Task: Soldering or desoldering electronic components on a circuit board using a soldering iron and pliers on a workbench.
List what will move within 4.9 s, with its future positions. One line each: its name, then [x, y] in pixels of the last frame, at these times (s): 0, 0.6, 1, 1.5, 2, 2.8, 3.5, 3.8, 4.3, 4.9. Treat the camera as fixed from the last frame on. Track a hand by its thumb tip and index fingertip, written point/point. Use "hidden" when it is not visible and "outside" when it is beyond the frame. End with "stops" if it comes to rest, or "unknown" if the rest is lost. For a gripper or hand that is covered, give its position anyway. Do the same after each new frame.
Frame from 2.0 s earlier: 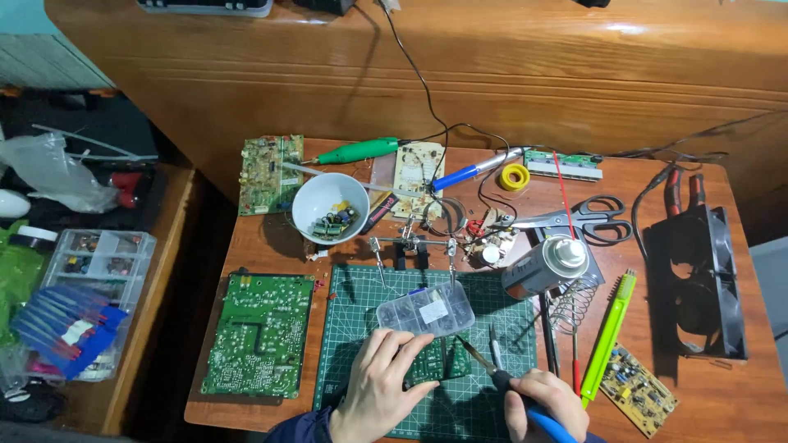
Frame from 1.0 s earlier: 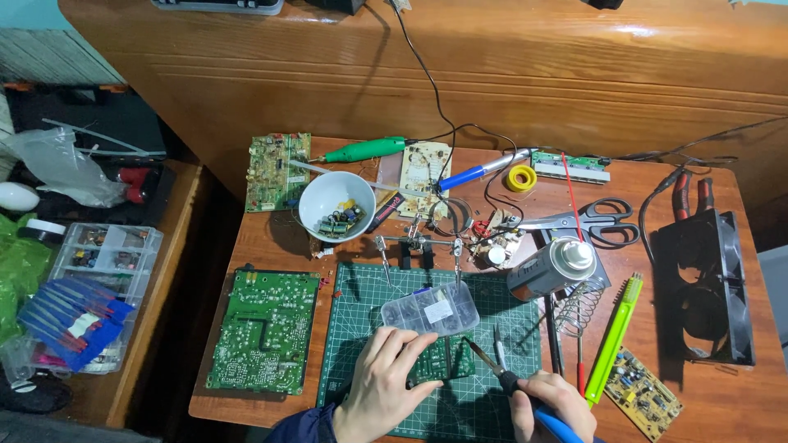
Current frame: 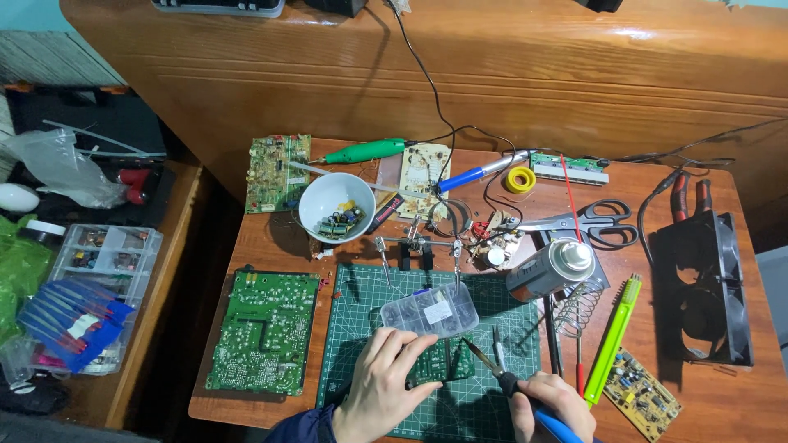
right hand: [516, 388]/[518, 384] [522, 390]/[522, 386] [518, 392]/[518, 388] [517, 390]/[518, 388] [519, 388]/[521, 385] [507, 390]/[510, 389] [504, 392]/[508, 388] stops

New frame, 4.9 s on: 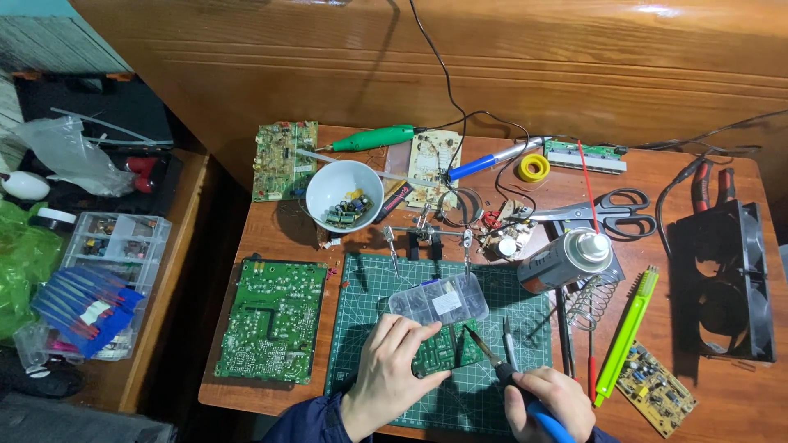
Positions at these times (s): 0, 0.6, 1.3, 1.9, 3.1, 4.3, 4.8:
blue-handled soldering iron: [510, 378] [509, 378] [507, 378] [507, 377] [508, 381] [538, 372] [529, 361]
left hand: [449, 376]/[435, 325] [447, 374]/[435, 325] [447, 376]/[435, 325] [446, 374]/[435, 325] [446, 374]/[435, 325] [456, 387]/[440, 336] [473, 377]/[449, 336]
right hand: [508, 383]/[516, 377] [508, 382]/[515, 377] [504, 385]/[513, 376] [504, 385]/[514, 376] [508, 385]/[515, 381] [541, 375]/[544, 367] [536, 365]/[537, 355]

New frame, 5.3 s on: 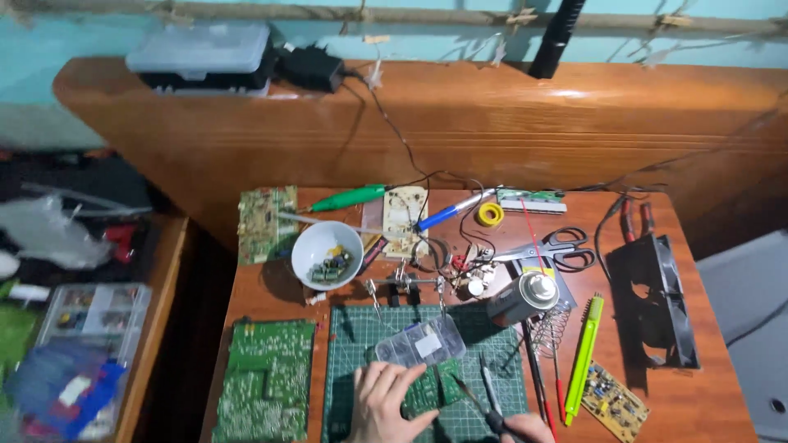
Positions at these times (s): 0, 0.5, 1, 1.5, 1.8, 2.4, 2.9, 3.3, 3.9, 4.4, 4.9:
blue-handled soldering iron: [499, 425] [497, 417] [499, 426] [489, 430] [487, 428] [481, 425] [479, 423] [483, 427] stops
right hand: [503, 431]/[505, 418] [502, 414]/[505, 412] [505, 427]/[510, 422] [492, 430]/[494, 431] [490, 429]/[490, 430] [479, 426]/[483, 427] [477, 428]/[480, 427] [483, 427]/[486, 429] stops

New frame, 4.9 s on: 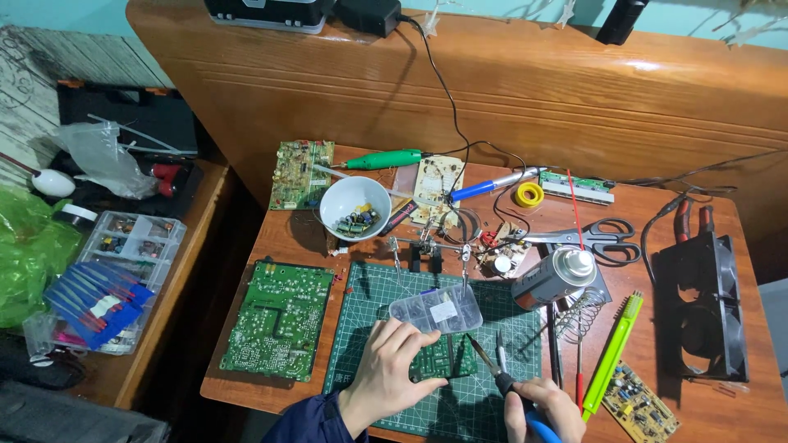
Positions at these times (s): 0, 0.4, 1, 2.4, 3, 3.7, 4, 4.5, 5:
blue-handled soldering iron: [510, 388] [508, 387] [504, 392] [507, 394] [510, 396] [531, 404] [531, 407] [548, 428] [547, 432]
right hand: [510, 389]/[512, 390] [510, 389]/[511, 391] [504, 392]/[507, 396] [511, 391]/[512, 398] [515, 390]/[517, 402] [532, 409]/[538, 403] [534, 419]/[541, 402] [564, 427]/[559, 428] [563, 431]/[558, 432]

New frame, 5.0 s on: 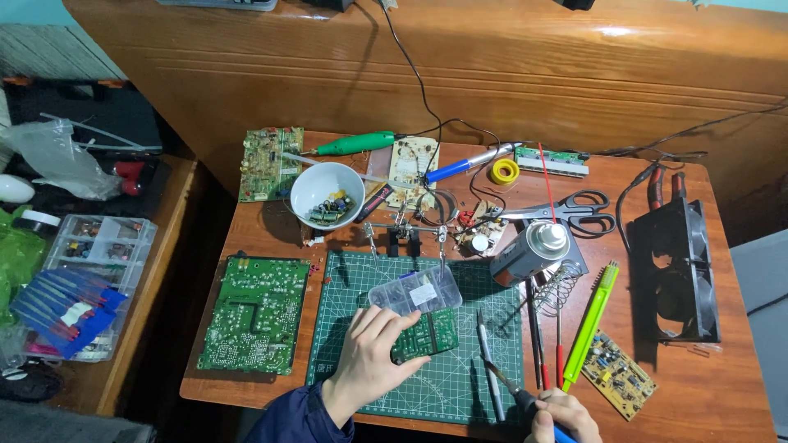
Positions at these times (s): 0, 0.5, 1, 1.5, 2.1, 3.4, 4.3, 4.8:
blue-handled soldering iron: [528, 404] [520, 406] [514, 400] [486, 373] [482, 371] stops
right hand: [544, 402]/[539, 403] [528, 403]/[527, 408] [522, 399]/[523, 397] [490, 376]/[491, 372] [483, 374]/[487, 369] [487, 374]/[490, 368] [484, 376]/[488, 370] [481, 376]/[484, 372]

